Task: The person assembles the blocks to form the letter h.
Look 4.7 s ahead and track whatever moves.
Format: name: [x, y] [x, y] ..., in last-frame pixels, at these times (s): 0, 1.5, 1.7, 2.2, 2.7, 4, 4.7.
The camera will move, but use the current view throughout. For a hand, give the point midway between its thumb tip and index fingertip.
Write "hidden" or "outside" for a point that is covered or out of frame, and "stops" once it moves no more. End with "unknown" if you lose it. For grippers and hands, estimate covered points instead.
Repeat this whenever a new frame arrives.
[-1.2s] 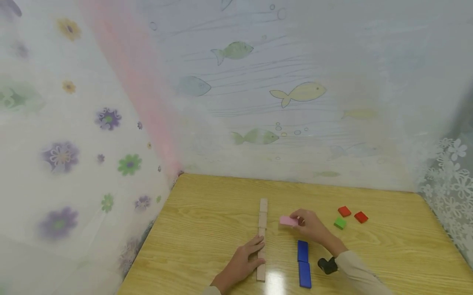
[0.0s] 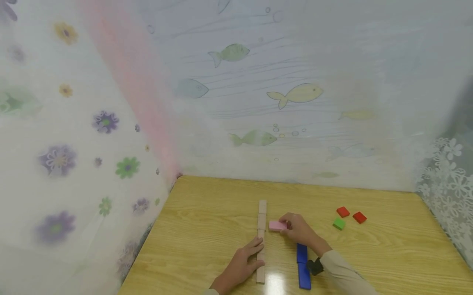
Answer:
right hand: [278, 226] [274, 226] [274, 226] [279, 222] [289, 218] [314, 218] [327, 221]

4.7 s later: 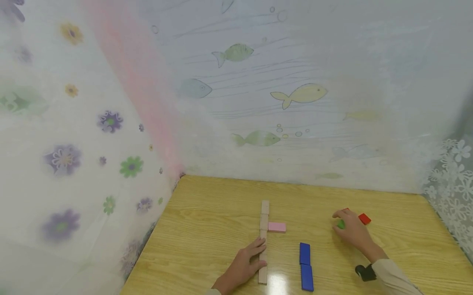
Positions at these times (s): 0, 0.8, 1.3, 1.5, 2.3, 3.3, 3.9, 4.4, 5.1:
green square block: [342, 224] [343, 224] [342, 225] [340, 225] [326, 223] [305, 223] [297, 226] [292, 226] [290, 227]
right hand: [330, 222] [338, 224] [338, 225] [336, 225] [322, 223] [301, 224] [293, 227] [289, 227] [285, 228]

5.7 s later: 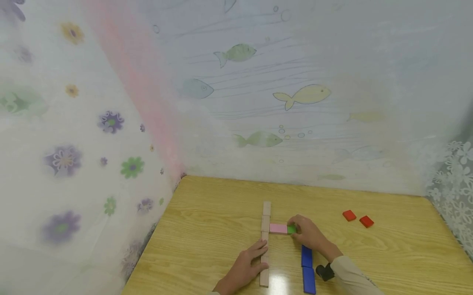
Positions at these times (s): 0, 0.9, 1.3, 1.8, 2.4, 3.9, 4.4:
right hand: [287, 229] [296, 222] [307, 219] [318, 214] [329, 211] [343, 216] [334, 216]

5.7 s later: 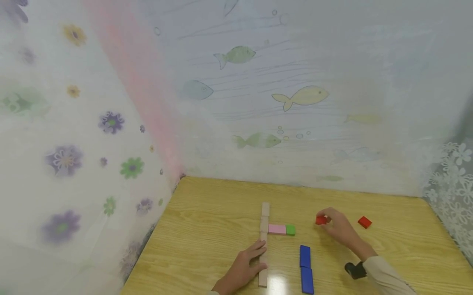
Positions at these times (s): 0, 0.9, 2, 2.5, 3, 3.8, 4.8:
red square block: [321, 220] [312, 225] [304, 228] [303, 229] [300, 230] stops
right hand: [316, 220] [308, 226] [300, 229] [299, 230] [296, 231] [296, 230] [315, 223]

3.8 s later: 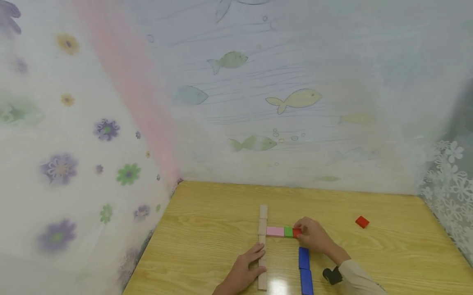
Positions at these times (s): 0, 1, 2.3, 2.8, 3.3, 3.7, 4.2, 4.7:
red square block: [362, 222] [362, 222] hidden [361, 222] [362, 221] [356, 222] [342, 220] [331, 222]
right hand: [294, 232] [313, 224] [341, 221] [355, 220] [357, 221] [352, 223] [339, 222] [328, 223]

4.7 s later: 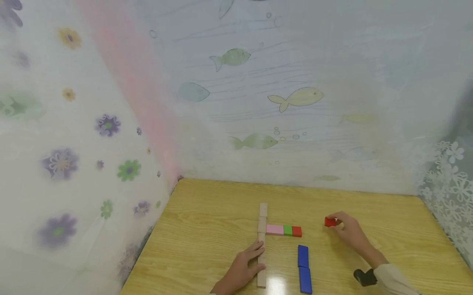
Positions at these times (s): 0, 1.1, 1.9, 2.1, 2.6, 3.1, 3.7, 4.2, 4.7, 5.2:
red square block: [330, 221] [313, 234] [308, 236] [307, 237] [304, 238] [303, 240] stops
right hand: [327, 222] [310, 234] [304, 237] [304, 238] [301, 240] stops

